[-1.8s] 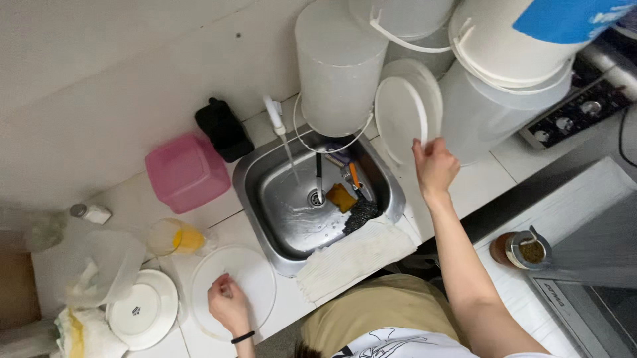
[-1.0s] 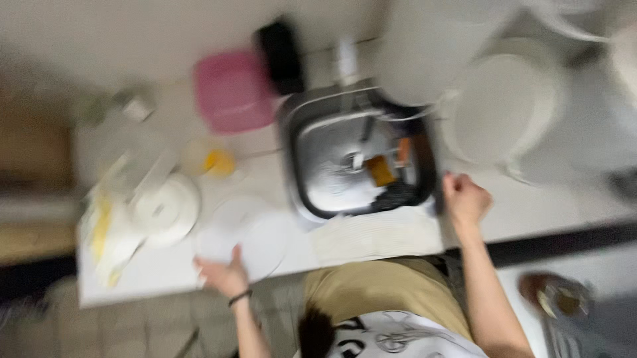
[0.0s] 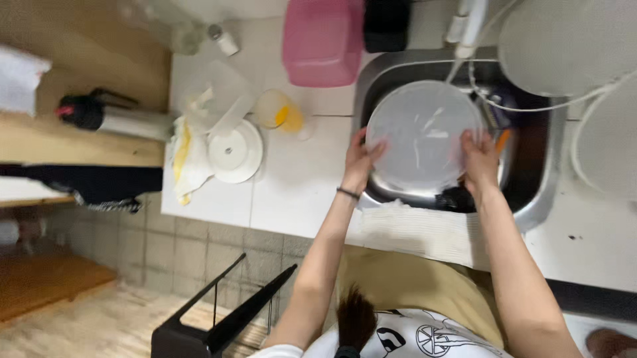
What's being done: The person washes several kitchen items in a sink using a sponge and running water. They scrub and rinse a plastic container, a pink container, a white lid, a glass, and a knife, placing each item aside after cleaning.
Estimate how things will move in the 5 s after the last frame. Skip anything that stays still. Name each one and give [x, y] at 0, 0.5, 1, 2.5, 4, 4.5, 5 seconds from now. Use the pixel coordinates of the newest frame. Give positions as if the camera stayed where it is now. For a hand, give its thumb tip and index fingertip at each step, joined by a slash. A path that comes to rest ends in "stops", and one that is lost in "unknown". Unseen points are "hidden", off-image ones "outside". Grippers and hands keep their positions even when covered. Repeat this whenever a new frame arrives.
translucent round plastic lid: [423, 137] [469, 118] [432, 117] [448, 132] outside outside [628, 152]
left hand: [388, 143]/[372, 129] [416, 70]/[436, 86] [411, 101]/[411, 85] [431, 91]/[440, 99] [387, 182]/[394, 178] [337, 165]/[344, 159] [404, 180]/[409, 176]
right hand: [464, 126]/[485, 131] [492, 166]/[501, 166] [495, 154]/[502, 146] [461, 189]/[462, 184] outside outside outside

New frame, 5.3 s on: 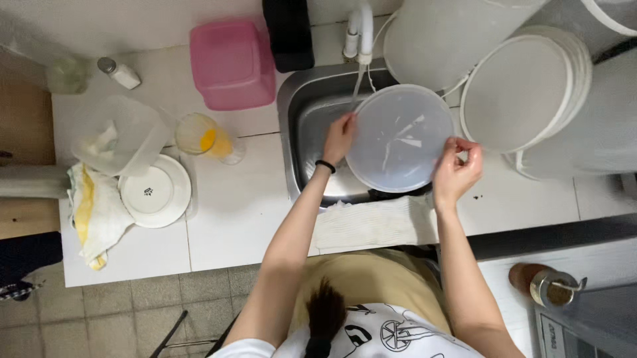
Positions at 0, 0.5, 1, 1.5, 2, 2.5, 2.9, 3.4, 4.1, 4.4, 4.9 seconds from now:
translucent round plastic lid: [400, 138] [400, 118] [398, 122] [413, 127] [464, 104] [509, 96] stops
tall footed drinking glass: [208, 138] [208, 138] [208, 138] [208, 138] [208, 138] [208, 138] [205, 135] [336, 148] [334, 132] [338, 140] [348, 134]
yellow and green sponge: [381, 156] [381, 156] [381, 156] [381, 156] [381, 156] [381, 156] [381, 156] [380, 154] [356, 131] [344, 99] [354, 123]
left hand: [358, 114]/[361, 111] [361, 92]/[363, 81] [359, 93]/[353, 95] [365, 126]/[370, 107] [335, 147]/[339, 143] [249, 172]/[219, 186] [233, 134]/[188, 133] [344, 142]/[312, 145] [346, 103]/[350, 122] [359, 130]/[331, 122] [364, 149]/[339, 127]
right hand: [455, 146]/[457, 146] [430, 124]/[434, 122] [430, 134]/[429, 134] [447, 137]/[445, 139] [482, 141]/[484, 146] [524, 124]/[549, 130] [509, 127]/[552, 129] [379, 164]/[385, 144] [355, 142]/[359, 121] [338, 108]/[339, 97] [335, 123]/[338, 126]

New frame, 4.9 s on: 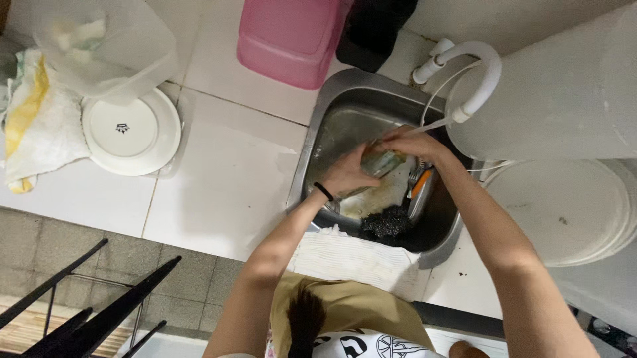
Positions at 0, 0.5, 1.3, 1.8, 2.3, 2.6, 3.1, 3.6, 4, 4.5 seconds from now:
tall footed drinking glass: [376, 163] [367, 152] [369, 154] [366, 157] [372, 160] [379, 160] [377, 150] stops
yellow and green sponge: [391, 157] [374, 147] [367, 151] [378, 156] [387, 161] [391, 163] [382, 155] [409, 133] [404, 111] [406, 138]
left hand: [387, 188]/[369, 147] [372, 172]/[373, 126] [376, 170]/[380, 124] [377, 166]/[394, 132] [383, 172]/[400, 132] [379, 170]/[399, 134] [376, 165]/[394, 123] [376, 171]/[375, 121] [375, 171]/[371, 125] [388, 168]/[373, 121]
right hand: [371, 148]/[370, 149] [381, 133]/[380, 134] [376, 154]/[378, 151] [352, 171]/[350, 165] [364, 159]/[354, 162] [398, 183]/[387, 159] [391, 164]/[380, 151] [411, 123]/[423, 118] [396, 107]/[401, 97] [387, 141]/[401, 127]

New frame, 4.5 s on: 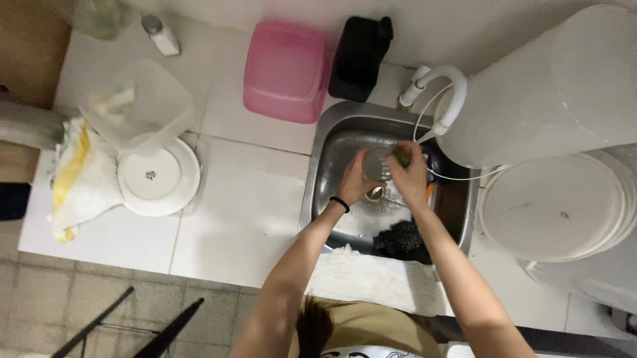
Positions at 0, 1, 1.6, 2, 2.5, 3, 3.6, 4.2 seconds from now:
tall footed drinking glass: [376, 166] [368, 168] [368, 168] [368, 168] [368, 167] [376, 188] [387, 202] [384, 208]
yellow and green sponge: [401, 156] [382, 71] [385, 71] [398, 163] [427, 162] [401, 190] [411, 207] hidden
left hand: [389, 186]/[370, 145] [379, 34]/[383, 41] [371, 47]/[391, 30] [363, 123]/[367, 101] [381, 182]/[374, 186] [376, 176]/[381, 181] [387, 171]/[378, 167] [408, 233]/[402, 176]
right hand: [384, 161]/[396, 147] [391, 48]/[389, 53] [389, 56]/[388, 55] [398, 145]/[403, 140] [411, 154]/[420, 150] [400, 179]/[394, 178] [394, 180]/[394, 182] [380, 209]/[394, 218]

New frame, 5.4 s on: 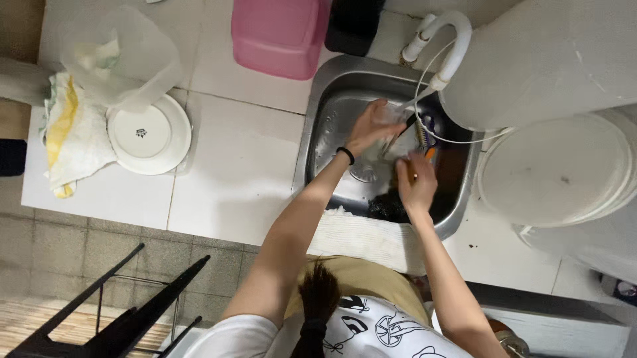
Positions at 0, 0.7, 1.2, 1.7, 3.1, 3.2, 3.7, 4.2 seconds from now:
tall footed drinking glass: [382, 137] [373, 142] [380, 119] [377, 136] [384, 109] [380, 118] [384, 145] [397, 128]
yellow and green sponge: [409, 173] [393, 170] stops
left hand: [412, 129]/[394, 98] [380, 95]/[381, 99] [388, 148]/[380, 103] [388, 127]/[398, 136] [409, 130]/[373, 91] [411, 131]/[372, 90] [380, 109]/[408, 126] [387, 180]/[376, 146]
right hand: [398, 165]/[409, 154] [367, 133]/[379, 108] [386, 95]/[389, 121] [398, 75]/[395, 93] [380, 96]/[405, 94] [373, 97]/[400, 82] [365, 109]/[395, 108] [393, 110]/[430, 93]

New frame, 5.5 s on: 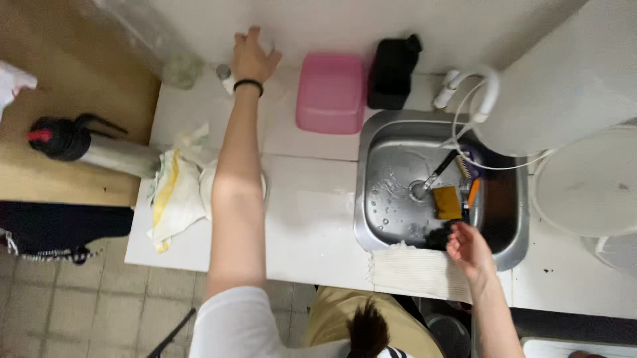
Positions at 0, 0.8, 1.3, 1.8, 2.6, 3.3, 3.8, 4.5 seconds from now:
yellow and green sponge: [447, 203] [447, 203] [447, 203] [447, 203] [451, 196] [458, 212] [471, 213] [466, 200]
clear square plastic container: [209, 144] [229, 128] [337, 87] [345, 83] stops
black-handled knife: [438, 171] [438, 171] [438, 171] [438, 171] [438, 171] [445, 160] [436, 179] [419, 205]
left hand: [282, 50]/[261, 26] [246, 139]/[248, 140] [302, 118]/[298, 115] [259, 176]/[241, 178] [298, 166]/[268, 158] [452, 172]/[455, 159] [449, 173]/[442, 161] [423, 221]/[420, 210]
right hand: [461, 227]/[455, 227] [414, 201]/[414, 199] [428, 199]/[427, 198] [441, 202]/[440, 203] [439, 220]/[448, 201] [458, 198]/[448, 200] [467, 204]/[461, 212] [445, 191]/[438, 203]

